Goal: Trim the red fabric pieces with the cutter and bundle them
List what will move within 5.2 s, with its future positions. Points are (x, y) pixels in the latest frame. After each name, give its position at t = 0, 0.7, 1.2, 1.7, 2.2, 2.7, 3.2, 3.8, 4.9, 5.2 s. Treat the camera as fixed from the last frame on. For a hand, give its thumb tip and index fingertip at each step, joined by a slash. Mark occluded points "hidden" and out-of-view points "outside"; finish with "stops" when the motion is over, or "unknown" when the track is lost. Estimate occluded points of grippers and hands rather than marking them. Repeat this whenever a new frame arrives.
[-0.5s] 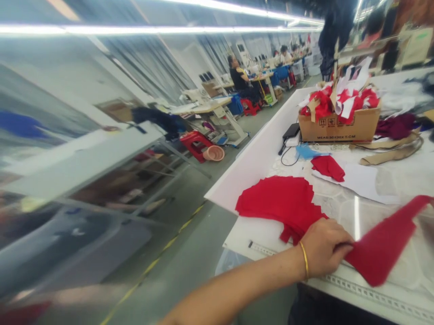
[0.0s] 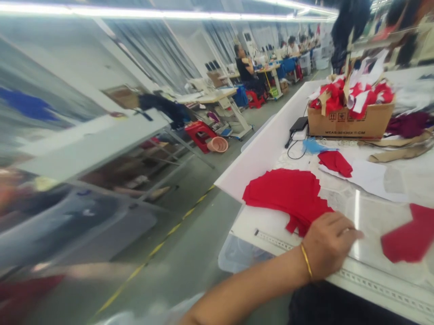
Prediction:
left hand: (354, 238)/(361, 236) (312, 220)/(315, 216) (318, 239)/(313, 197) (288, 183)/(298, 186) (279, 175)/(291, 180) (281, 184)/(289, 183) (278, 178)/(291, 182) (282, 198)/(286, 183) (282, 184)/(283, 182) unknown

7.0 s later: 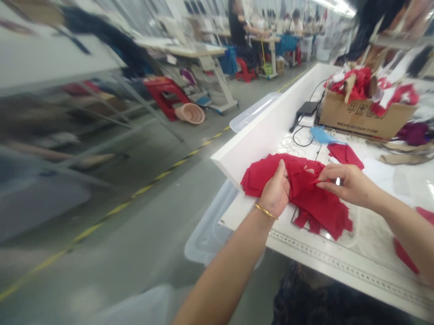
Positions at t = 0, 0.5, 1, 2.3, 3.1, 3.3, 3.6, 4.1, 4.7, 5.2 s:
left hand: (288, 154)/(308, 161) (300, 165)/(301, 169) (301, 170)/(300, 171) (305, 173)/(304, 170) (290, 156)/(303, 161) (293, 158)/(305, 160) (305, 189)/(305, 173) (295, 157)/(304, 165) (304, 165)/(304, 168) (303, 170)/(303, 169)
right hand: (317, 184)/(316, 188) (310, 180)/(309, 174) (311, 179)/(312, 184) (316, 195)/(318, 198) (323, 207)/(322, 204) (317, 191)/(317, 195) (301, 168)/(304, 175) (321, 202)/(322, 197) (308, 187)/(307, 182) (311, 179)/(313, 186)

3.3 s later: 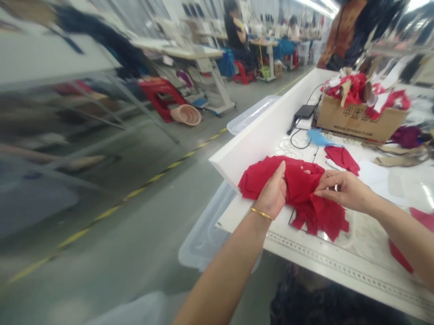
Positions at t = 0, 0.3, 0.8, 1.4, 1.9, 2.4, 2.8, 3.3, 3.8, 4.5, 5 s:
left hand: (290, 160)/(302, 163) (302, 191)/(302, 175) (292, 159)/(301, 167) (301, 167)/(302, 170) (300, 172)/(300, 171) (305, 175)/(301, 171) (284, 161)/(297, 163) (300, 166)/(302, 171) (300, 170)/(299, 172) (302, 171)/(300, 171) (298, 167)/(299, 169)
right hand: (314, 193)/(313, 197) (298, 170)/(301, 177) (318, 203)/(319, 198) (305, 189)/(304, 183) (308, 181)/(310, 187) (307, 170)/(309, 175) (316, 185)/(318, 186) (310, 198)/(312, 191) (312, 184)/(317, 188) (312, 186)/(316, 184) (319, 191)/(322, 196)

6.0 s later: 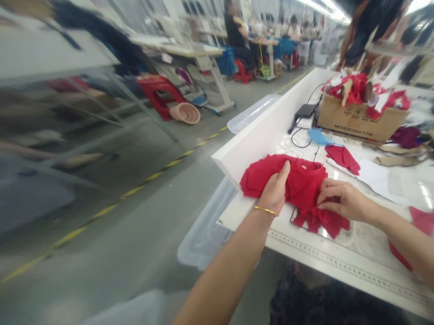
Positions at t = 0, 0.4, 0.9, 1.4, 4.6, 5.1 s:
stack of red fabric pieces: (295, 188) (297, 188) (296, 187) (295, 187) (311, 181) (315, 177)
left hand: (296, 158)/(300, 171) (302, 177)/(298, 177) (299, 160)/(303, 170) (296, 158)/(302, 163) unknown
right hand: (319, 205)/(319, 208) (300, 169)/(303, 176) (314, 199)/(314, 191) (311, 177)/(309, 182) (322, 176)/(320, 171) (324, 183)/(322, 178)

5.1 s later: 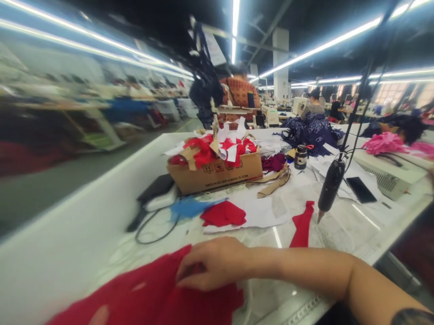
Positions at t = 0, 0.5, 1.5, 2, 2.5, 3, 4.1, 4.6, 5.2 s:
stack of red fabric pieces: (155, 296) outside outside outside outside outside outside outside outside
right hand: (177, 290)/(176, 282) (188, 279)/(184, 277) (188, 306)/(190, 312) (110, 320)/(113, 322) (203, 314)/(194, 310) (151, 312)/(152, 318) outside/(168, 308) (173, 320)/(176, 311) outside

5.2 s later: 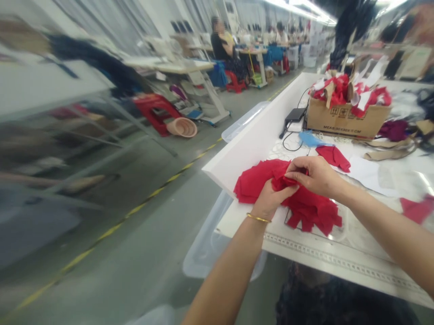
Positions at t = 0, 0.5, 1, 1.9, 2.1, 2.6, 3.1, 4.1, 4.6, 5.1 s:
left hand: (300, 186)/(295, 178) (286, 166)/(290, 171) (301, 196)/(296, 188) (285, 163)/(288, 169) (293, 170)/(294, 170) (297, 174)/(294, 173) (303, 184)/(300, 176) (307, 188)/(297, 186) (290, 168)/(289, 169) (287, 167)/(286, 168)
right hand: (289, 175)/(289, 181) (319, 202)/(319, 201) (294, 177)/(293, 181) (318, 196)/(318, 197) (309, 181)/(310, 186) (313, 195)/(313, 188) (304, 179)/(304, 182) (298, 182)/(301, 184) (330, 212)/(328, 206) (327, 199)/(328, 204)

